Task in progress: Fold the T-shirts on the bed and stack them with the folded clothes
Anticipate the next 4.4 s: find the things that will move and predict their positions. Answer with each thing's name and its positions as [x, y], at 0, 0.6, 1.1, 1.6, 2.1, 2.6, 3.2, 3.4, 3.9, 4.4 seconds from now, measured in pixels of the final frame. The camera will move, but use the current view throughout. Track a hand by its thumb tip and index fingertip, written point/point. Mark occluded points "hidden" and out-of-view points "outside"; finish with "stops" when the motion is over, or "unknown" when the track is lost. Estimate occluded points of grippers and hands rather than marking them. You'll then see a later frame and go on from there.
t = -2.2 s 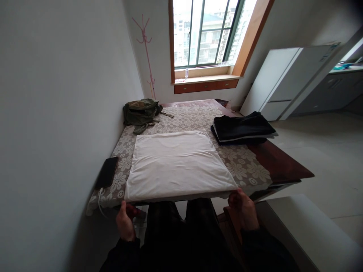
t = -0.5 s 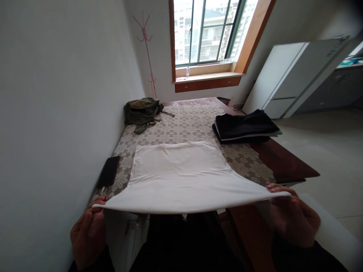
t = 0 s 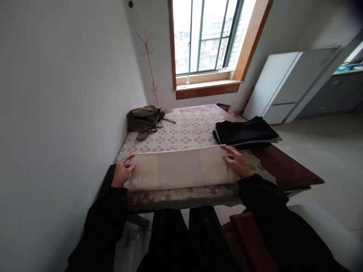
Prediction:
left hand: [135, 167]/[132, 158] [140, 159]/[140, 153] [140, 160]/[138, 153] [137, 177]/[131, 163] [138, 180]/[133, 168] [141, 171]/[143, 164] [178, 166]/[176, 156] [177, 165]/[175, 156] [165, 164]/[162, 155] [156, 162]/[152, 155]
right hand: [223, 158]/[220, 149] [219, 155]/[213, 146] [215, 155]/[215, 147] [226, 172]/[225, 160] [223, 173]/[222, 159] [215, 170]/[209, 160] [181, 165]/[180, 155] [181, 164]/[182, 155] [195, 160]/[198, 151] [206, 156]/[209, 149]

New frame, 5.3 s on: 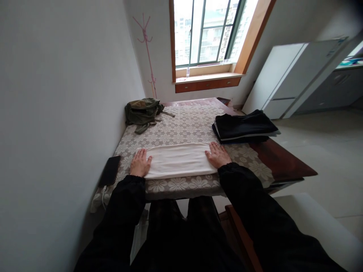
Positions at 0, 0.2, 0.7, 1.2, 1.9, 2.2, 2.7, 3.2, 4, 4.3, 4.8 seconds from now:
left hand: [150, 158]/[145, 151] [151, 160]/[145, 153] [177, 158]/[175, 150] [177, 159]/[175, 150] [177, 161]/[176, 151] [178, 164]/[177, 154] [178, 179]/[180, 165] [178, 185]/[181, 176] [164, 185]/[169, 178] [152, 182]/[154, 182] [179, 178]/[177, 154]
right hand: [207, 151]/[210, 144] [208, 152]/[210, 145] [179, 157]/[178, 148] [180, 159]/[180, 149] [180, 161]/[180, 151] [180, 164]/[179, 153] [182, 179]/[179, 166] [182, 187]/[178, 176] [199, 182]/[196, 175] [217, 174]/[215, 172] [182, 177]/[175, 153]

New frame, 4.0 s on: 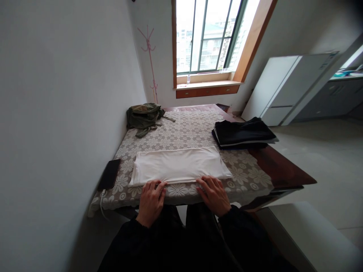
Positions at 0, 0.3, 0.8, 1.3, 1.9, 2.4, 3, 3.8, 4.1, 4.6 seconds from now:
left hand: [163, 190]/[168, 183] [151, 187]/[153, 186] [178, 182]/[177, 159] [166, 183]/[167, 158] [170, 181]/[170, 157] [178, 174]/[175, 153] [163, 160]/[159, 151] [150, 158]/[145, 151] [153, 162]/[149, 154] [177, 163]/[174, 153]
right hand: [198, 187]/[196, 180] [216, 180]/[214, 177] [181, 181]/[175, 158] [191, 180]/[185, 158] [185, 177]/[179, 155] [178, 170]/[178, 153] [190, 157]/[192, 148] [202, 155]/[203, 147] [202, 156]/[203, 149] [180, 164]/[178, 154]

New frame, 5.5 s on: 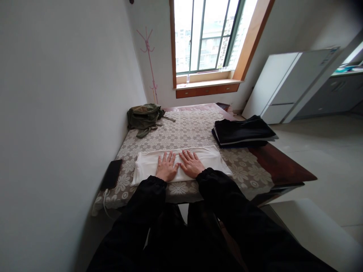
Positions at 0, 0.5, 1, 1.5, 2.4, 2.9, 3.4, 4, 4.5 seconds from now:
left hand: [178, 164]/[176, 154] [177, 163]/[173, 153] [173, 162]/[167, 152] [167, 163]/[161, 154] [152, 170]/[146, 162] [140, 187]/[132, 177] [122, 189]/[130, 182] [131, 177]/[143, 171] [127, 181]/[139, 175]
right hand: [180, 164]/[180, 154] [182, 163]/[185, 152] [186, 160]/[189, 150] [192, 161]/[195, 150] [203, 167]/[205, 157] [185, 230]/[175, 219] [181, 244]/[171, 236] [179, 253]/[169, 245] [179, 251]/[170, 243]

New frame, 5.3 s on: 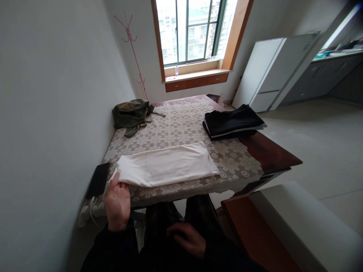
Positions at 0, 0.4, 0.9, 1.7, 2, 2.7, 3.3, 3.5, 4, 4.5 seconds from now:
white T-shirt: [167, 165] [177, 160] [184, 162] [190, 163] [191, 164] [192, 163] [190, 163] [186, 162] stops
left hand: [116, 176]/[123, 169] [178, 157]/[172, 146] [211, 199]/[211, 184] [190, 197]/[187, 206] [190, 196]/[184, 208] [188, 196]/[183, 211] [187, 196]/[181, 211] [187, 198]/[181, 214] [186, 180]/[177, 195] [188, 183]/[178, 195]
right hand: [175, 238]/[168, 233] [202, 148]/[189, 148] [195, 160]/[188, 149] [203, 162]/[199, 149] [205, 164]/[201, 151] [208, 165]/[203, 150] [211, 167]/[204, 151] [215, 167]/[208, 149] [186, 158]/[179, 154] [160, 160]/[160, 162]

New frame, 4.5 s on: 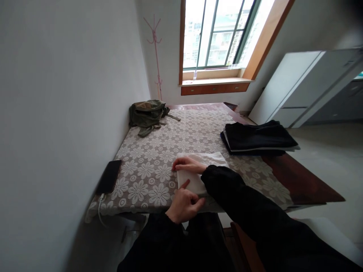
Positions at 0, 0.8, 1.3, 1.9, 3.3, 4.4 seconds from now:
left hand: [203, 200]/[192, 212] [203, 203]/[195, 218] [202, 203]/[195, 218] [206, 212]/[202, 221] [218, 220]/[211, 230] [189, 200]/[192, 183]
right hand: [175, 169]/[174, 170] [174, 160]/[175, 158] [171, 158]/[175, 159] [169, 155]/[177, 159] [197, 191]/[189, 177] [217, 204]/[221, 184]

